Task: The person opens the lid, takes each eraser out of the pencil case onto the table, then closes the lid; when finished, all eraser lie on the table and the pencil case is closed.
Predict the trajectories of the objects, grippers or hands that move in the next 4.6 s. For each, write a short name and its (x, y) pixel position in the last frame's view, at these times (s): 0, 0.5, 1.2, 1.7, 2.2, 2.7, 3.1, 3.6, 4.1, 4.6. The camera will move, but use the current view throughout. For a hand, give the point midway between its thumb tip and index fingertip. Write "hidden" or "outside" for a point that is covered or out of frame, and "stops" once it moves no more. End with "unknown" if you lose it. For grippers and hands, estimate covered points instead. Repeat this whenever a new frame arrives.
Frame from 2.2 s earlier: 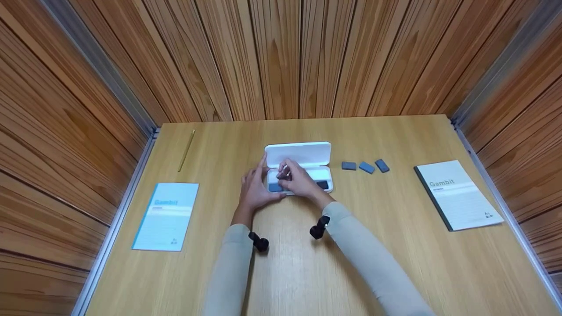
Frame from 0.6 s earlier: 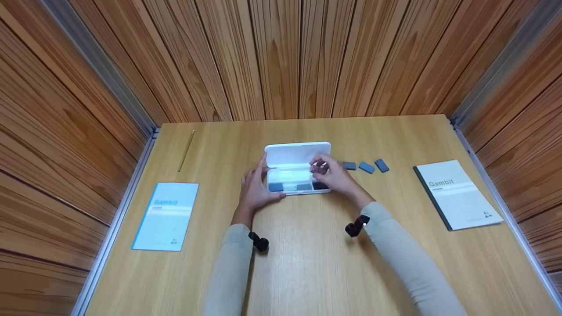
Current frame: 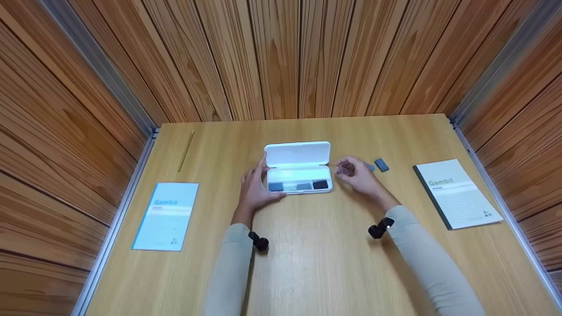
right hand: (341, 171) (351, 173) (350, 175) (344, 180) (333, 185) (329, 186) (326, 187) (323, 186) (319, 187) (317, 188)

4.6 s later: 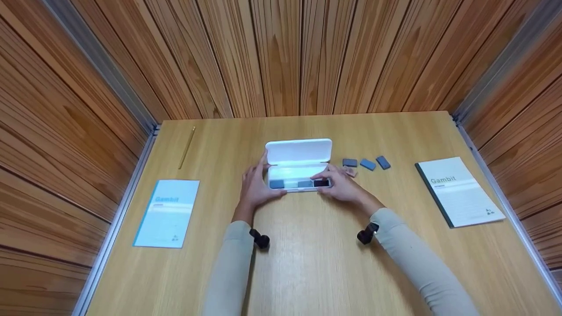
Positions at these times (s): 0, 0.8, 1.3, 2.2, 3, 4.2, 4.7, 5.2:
black eraser: (321, 183) (325, 180) (327, 178) (345, 170) (373, 170) (367, 174) stops
right hand: (318, 186) (324, 182) (326, 180) (346, 171) (373, 173) (372, 176) (359, 179) (342, 182)

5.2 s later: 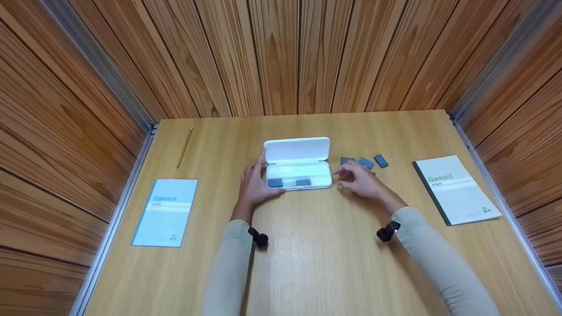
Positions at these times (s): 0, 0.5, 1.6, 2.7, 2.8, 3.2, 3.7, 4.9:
gray eraser: (303, 182) (303, 182) (303, 182) (304, 181) (304, 180) (306, 176) (306, 174) (351, 169)
right hand: (340, 180) (324, 180) (306, 186) (304, 185) (305, 183) (310, 177) (312, 175) (358, 169)

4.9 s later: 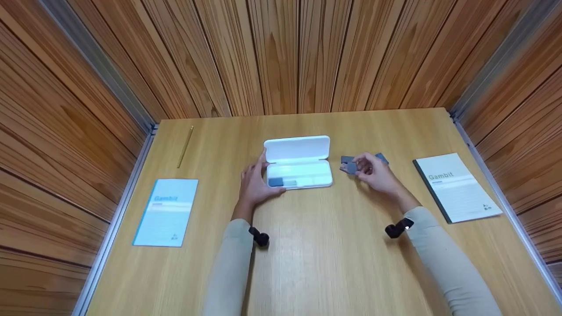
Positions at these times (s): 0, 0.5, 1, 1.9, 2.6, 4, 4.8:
gray eraser: (351, 168) (378, 169) (385, 175) stops
right hand: (358, 168) (384, 168) (392, 174) (391, 174) (383, 172) (334, 178) (308, 181)

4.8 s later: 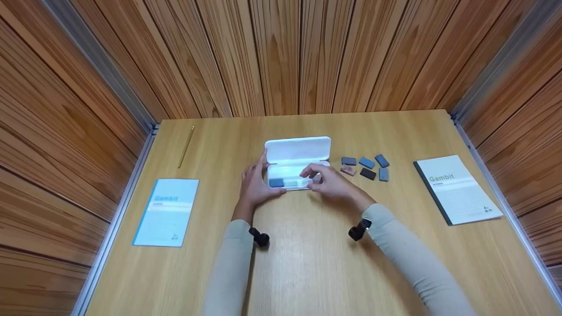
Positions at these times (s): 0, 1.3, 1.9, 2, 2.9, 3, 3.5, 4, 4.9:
pale green eraser: (291, 183) (291, 183) (290, 184) (290, 184) (297, 181) (297, 180) (299, 177) (303, 174) (332, 174)
right hand: (309, 182) (291, 188) (290, 189) (290, 189) (298, 182) (299, 181) (302, 178) (308, 175) (337, 174)

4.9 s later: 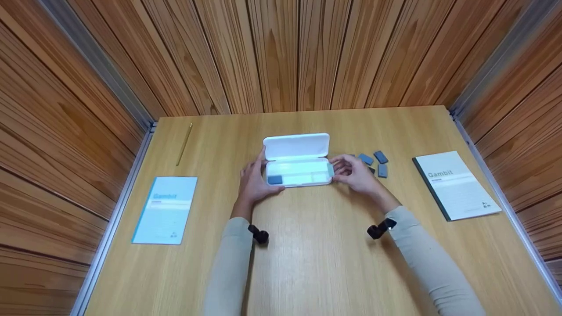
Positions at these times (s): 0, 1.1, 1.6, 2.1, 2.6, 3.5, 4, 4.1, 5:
pale green eraser: (331, 170) (358, 179) stops
right hand: (336, 171) (363, 180) (363, 180) (360, 175) (338, 174) (297, 176) (289, 179) (288, 180) (283, 183)

